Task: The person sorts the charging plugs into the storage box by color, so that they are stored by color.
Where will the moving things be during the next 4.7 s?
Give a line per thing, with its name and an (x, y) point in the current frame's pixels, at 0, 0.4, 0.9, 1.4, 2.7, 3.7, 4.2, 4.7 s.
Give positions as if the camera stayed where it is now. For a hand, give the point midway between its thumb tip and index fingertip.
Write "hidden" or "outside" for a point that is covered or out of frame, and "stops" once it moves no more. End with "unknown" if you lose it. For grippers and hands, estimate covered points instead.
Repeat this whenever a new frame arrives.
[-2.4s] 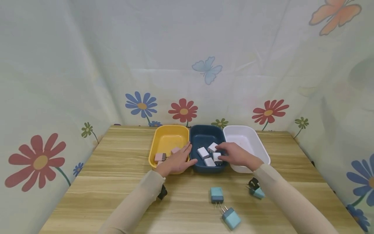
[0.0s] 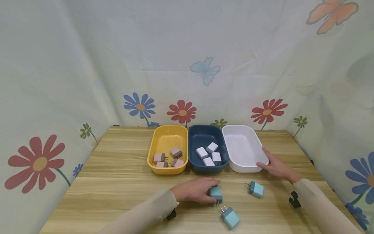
teal charging plug: (216, 194) (216, 194) (220, 189) (228, 169) (234, 152) stops
left hand: (214, 189) (213, 192) (218, 187) (226, 168) (230, 149) (231, 149) (228, 143) (225, 143)

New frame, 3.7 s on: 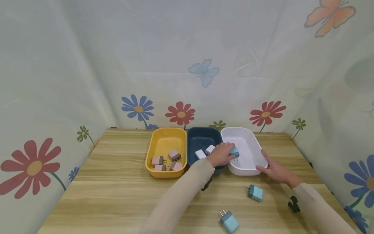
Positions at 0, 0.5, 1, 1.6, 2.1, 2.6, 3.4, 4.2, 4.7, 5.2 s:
teal charging plug: (229, 222) (229, 222) (229, 222) (229, 222) (229, 222) (229, 222) (230, 223) (229, 208) (231, 193) (233, 174)
left hand: (230, 151) (227, 145) (224, 146) (224, 159) (230, 184) (231, 211) (226, 219) (224, 207) (227, 192) (229, 173)

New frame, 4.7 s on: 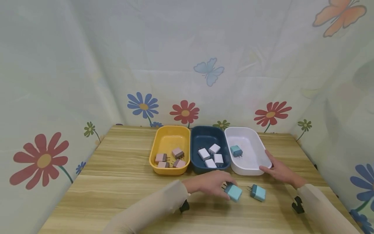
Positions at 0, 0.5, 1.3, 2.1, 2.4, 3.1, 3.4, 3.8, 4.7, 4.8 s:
teal charging plug: (233, 192) (236, 173) (241, 162) (241, 158) (241, 157) (241, 160) stops
left hand: (229, 191) (232, 172) (236, 161) (237, 157) (237, 156) (236, 156) (234, 154) (232, 155) (236, 171) (237, 173)

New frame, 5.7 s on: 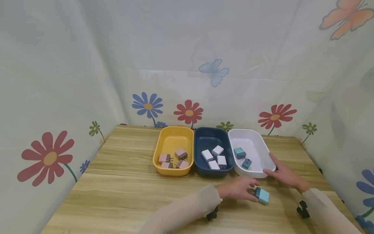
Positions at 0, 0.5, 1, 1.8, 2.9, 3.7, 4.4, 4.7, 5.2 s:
teal charging plug: (262, 196) (263, 196) (262, 195) (255, 194) (241, 177) (239, 162) (239, 154) stops
left hand: (253, 191) (255, 192) (255, 192) (248, 190) (234, 175) (233, 161) (232, 152) stops

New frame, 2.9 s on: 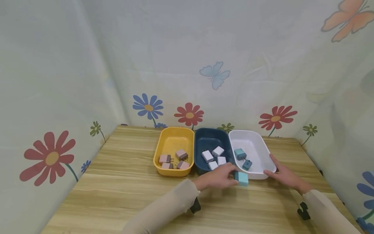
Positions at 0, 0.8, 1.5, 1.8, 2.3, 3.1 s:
teal charging plug: (241, 178) (240, 164) (239, 155) (240, 154) (241, 156) (240, 162)
left hand: (234, 176) (233, 162) (232, 153) stops

